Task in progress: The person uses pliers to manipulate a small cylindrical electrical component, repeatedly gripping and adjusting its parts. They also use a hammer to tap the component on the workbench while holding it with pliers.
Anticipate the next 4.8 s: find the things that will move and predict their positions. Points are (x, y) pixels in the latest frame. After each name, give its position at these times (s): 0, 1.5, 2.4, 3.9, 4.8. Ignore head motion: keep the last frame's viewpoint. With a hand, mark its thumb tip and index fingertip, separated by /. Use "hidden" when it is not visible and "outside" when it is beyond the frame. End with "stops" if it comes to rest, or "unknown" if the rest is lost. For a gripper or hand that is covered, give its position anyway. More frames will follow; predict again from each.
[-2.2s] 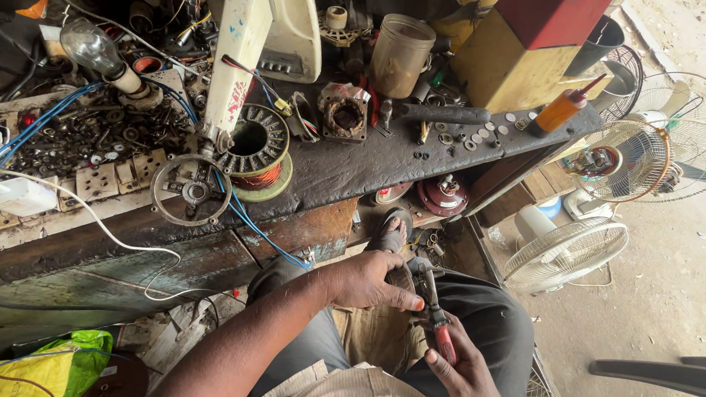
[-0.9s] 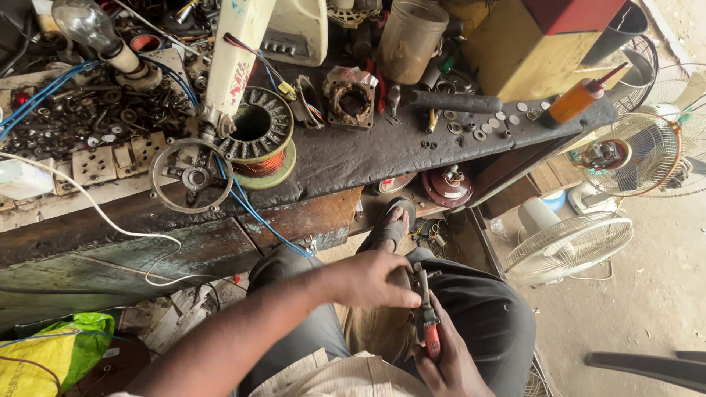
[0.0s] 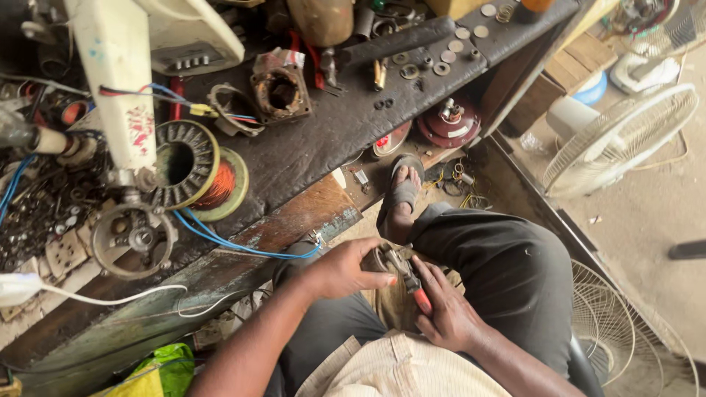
small cylindrical motor rotor with shaft: (378, 262) (372, 259) (381, 255) (380, 249) (375, 243)
red-handled combination pliers: (413, 285) (413, 287) (420, 279) (417, 270) (419, 261)
left hand: (393, 281)/(393, 258) (383, 272)/(371, 245) (391, 271)/(372, 239) (388, 268)/(370, 231) (384, 266)/(358, 229)
right hand: (423, 317)/(420, 255) (422, 322)/(418, 259) (424, 314)/(420, 256) (421, 303)/(417, 251) (427, 297)/(418, 245)

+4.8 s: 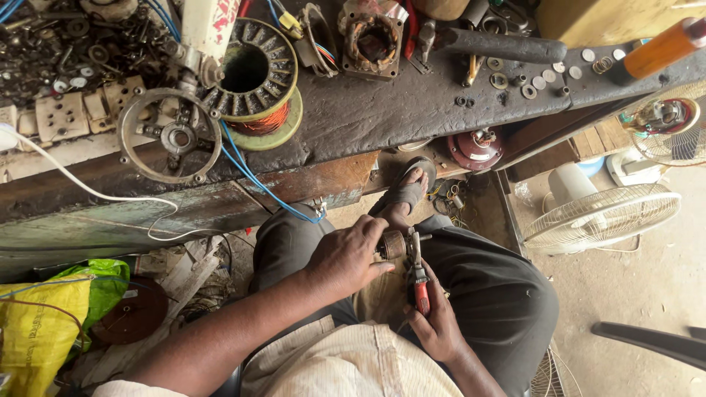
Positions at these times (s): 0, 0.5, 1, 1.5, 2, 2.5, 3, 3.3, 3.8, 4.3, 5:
small cylindrical motor rotor with shaft: (392, 244) (390, 247) (385, 248) (385, 250) (390, 243) (385, 247) (383, 254) (381, 269) (381, 262) stops
left hand: (391, 269)/(381, 223) (394, 270)/(381, 233) (394, 253)/(383, 237) (395, 260)/(383, 242) (397, 262)/(386, 231) (390, 265)/(380, 238) (386, 268)/(379, 245) (375, 253)/(391, 272) (388, 278)/(380, 261) (385, 277)/(368, 252) (388, 282)/(373, 245)

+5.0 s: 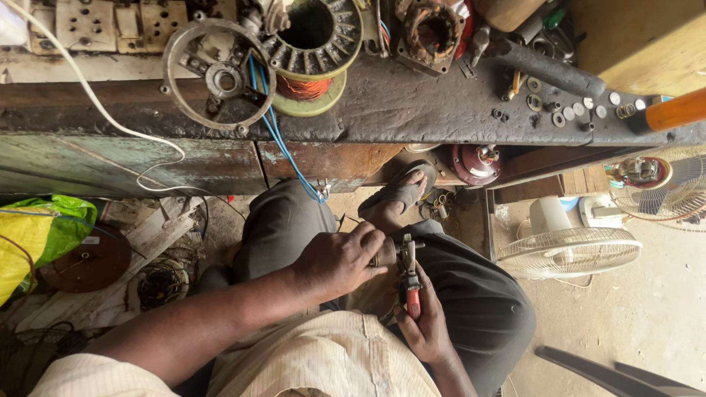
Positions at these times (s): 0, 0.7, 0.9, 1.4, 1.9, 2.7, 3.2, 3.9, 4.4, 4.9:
small cylindrical motor rotor with shaft: (383, 253) (380, 259) (386, 257) (410, 241) (409, 153) (411, 115) (409, 117) (415, 117) (415, 96) (417, 107)
red-handled combination pliers: (410, 282) (411, 287) (417, 283) (435, 273) (512, 215) (574, 19) stops
left hand: (385, 276)/(378, 236) (383, 253)/(376, 274) (386, 250)/(387, 269) (405, 234)/(418, 252) (415, 183)/(411, 151) (415, 134)/(411, 100) (416, 136)/(408, 106) (423, 135)/(415, 106) (426, 116)/(406, 79) (428, 125)/(404, 89)
right hand: (400, 309)/(415, 260) (402, 315)/(416, 262) (406, 311)/(422, 259) (414, 298)/(436, 256) (489, 252)/(499, 225) (591, 66)/(618, 36) (562, 137)/(568, 125) outside outside (441, 1)/outside

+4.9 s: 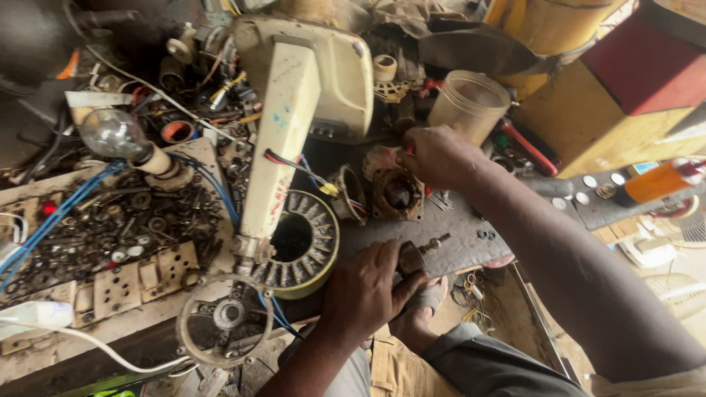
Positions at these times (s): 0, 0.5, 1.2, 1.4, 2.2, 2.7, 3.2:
small cylindrical motor rotor with shaft: (409, 258) (408, 258) (396, 243) (398, 246) (405, 279) hidden hidden
translucent plastic jar: (466, 112) (466, 112) (457, 114) (478, 116) (479, 284) (406, 306) outside
crumpled red and clear plastic packet: (385, 159) (430, 80) (476, 103) (488, 109) (496, 319) (405, 370) outside
left hand: (424, 275)/(393, 243) (420, 275)/(391, 246) (414, 259)/(381, 238) (418, 263)/(383, 235) (407, 301)/(394, 262) outside outside
right hand: (401, 156)/(407, 142) (470, 79)/(462, 76) (455, 118)/(470, 112) (485, 139)/(500, 131) (509, 364)/(516, 345) (450, 378)/(437, 372) outside

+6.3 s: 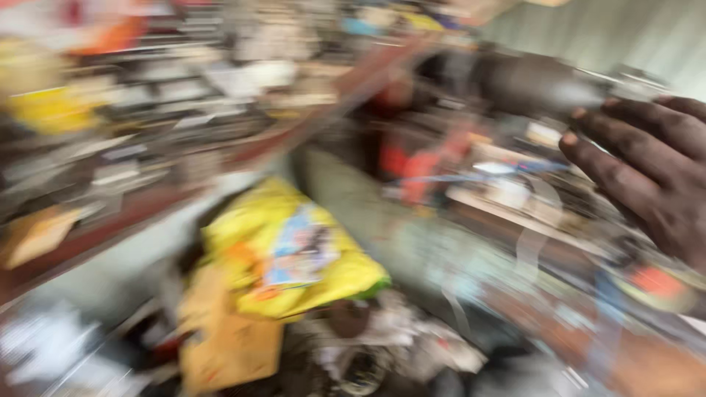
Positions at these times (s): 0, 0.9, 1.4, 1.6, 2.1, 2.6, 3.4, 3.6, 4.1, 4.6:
small cylindrical motor rotor with shaft: hidden outside (691, 328) (687, 324) (689, 329) (691, 334) (661, 337) (665, 338) (662, 351) (655, 352)
left hand: (184, 78)/(150, 32) (643, 383)/(666, 352) (665, 355)/(684, 324) (664, 353)/(677, 319) (676, 353)/(683, 324) (673, 358)/(686, 322) (641, 329)/(656, 338) (646, 332)/(667, 339) (647, 343)/(658, 349) (637, 343)/(649, 351)
right hand: (587, 188)/(565, 125) outside outside outside outside outside (636, 383)/(664, 381) (637, 372)/(658, 376) (656, 393)/(676, 389) (646, 390)/(668, 386)

